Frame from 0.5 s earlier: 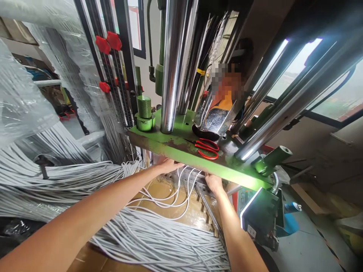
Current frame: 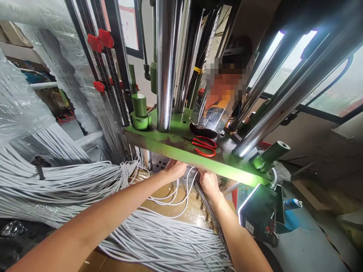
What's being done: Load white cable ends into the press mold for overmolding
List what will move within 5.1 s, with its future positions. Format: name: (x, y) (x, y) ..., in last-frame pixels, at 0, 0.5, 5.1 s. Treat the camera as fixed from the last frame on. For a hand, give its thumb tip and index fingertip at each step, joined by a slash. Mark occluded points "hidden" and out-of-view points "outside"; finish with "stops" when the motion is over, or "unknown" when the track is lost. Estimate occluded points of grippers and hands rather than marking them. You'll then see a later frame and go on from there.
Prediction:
metal cable-holder bar: (209, 210) (209, 210) (207, 197)
small bunch of white cables: (180, 189) (182, 188) (177, 196)
left hand: (185, 167)/(187, 169) (179, 164)/(179, 168) (173, 233)/(179, 234)
right hand: (204, 174)/(199, 170) (208, 177)/(202, 172) (225, 212)/(215, 200)

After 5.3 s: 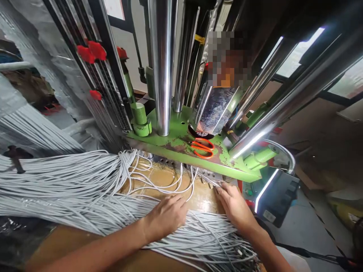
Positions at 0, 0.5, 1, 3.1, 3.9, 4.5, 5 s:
metal cable-holder bar: (210, 180) (216, 186) (216, 186) (216, 186) (218, 185) (210, 215) (200, 223)
small bunch of white cables: hidden hidden hidden (156, 263) outside (160, 268) (164, 271)
left hand: (184, 212)/(183, 215) (170, 236)/(173, 232) (172, 212)/(175, 215) outside (187, 250)/(183, 249) (187, 254)/(195, 256) (182, 263)/(201, 264)
right hand: (219, 195)/(213, 188) (211, 236)/(210, 236) (195, 219)/(190, 207) (208, 256)/(199, 251) (231, 199)/(224, 190) (217, 239)/(211, 229) (203, 252)/(204, 223)

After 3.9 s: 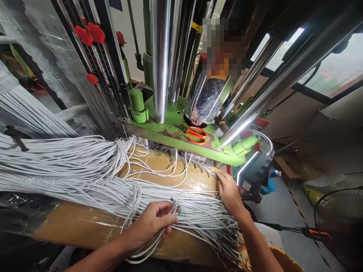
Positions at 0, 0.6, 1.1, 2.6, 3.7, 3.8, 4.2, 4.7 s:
metal cable-holder bar: (209, 170) (200, 194) (192, 201) (192, 197) (193, 199) (193, 198) (200, 200) (200, 198)
small bunch of white cables: (156, 233) (157, 231) (159, 235) (159, 223) (162, 220) (162, 218) (163, 216) (169, 214)
left hand: (180, 216)/(176, 218) (180, 220)/(187, 222) (175, 228)/(191, 228) (184, 201)/(177, 198) (175, 210)/(190, 207) (178, 208)/(190, 206) (181, 193)/(181, 191) (189, 198)/(195, 199)
right hand: (219, 182)/(214, 174) (205, 211)/(201, 205) (193, 222)/(195, 201) (187, 220)/(194, 202) (188, 220)/(195, 202) (187, 219)/(195, 202) (196, 221)/(200, 204) (196, 222)/(199, 204)

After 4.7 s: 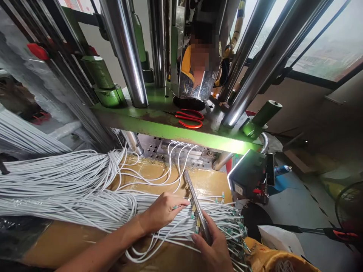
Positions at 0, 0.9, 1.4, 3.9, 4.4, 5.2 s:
metal cable-holder bar: hidden hidden hidden hidden (185, 155) (195, 182)
small bunch of white cables: (175, 165) (175, 165) (175, 165) (169, 165) (161, 163) (164, 192)
small bunch of white cables: (163, 227) (165, 223) (166, 221) (176, 214) stops
left hand: (184, 207)/(191, 208) (177, 199)/(183, 191) (184, 191)/(190, 195) (175, 152)/(178, 157) (165, 150)/(169, 155) (171, 182)/(174, 189)

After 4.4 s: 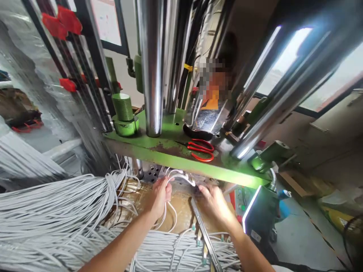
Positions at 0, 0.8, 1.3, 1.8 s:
metal cable-holder bar: (190, 181) (201, 215) (220, 227) (213, 224)
small bunch of white cables: (166, 193) (171, 232) (116, 243) (99, 163)
left hand: (170, 176)/(173, 180) (180, 220)/(179, 225) (120, 218)/(121, 234) (102, 137)/(113, 139)
right hand: (202, 184)/(201, 190) (227, 239)/(222, 254) (237, 262)/(233, 257) outside/(221, 258)

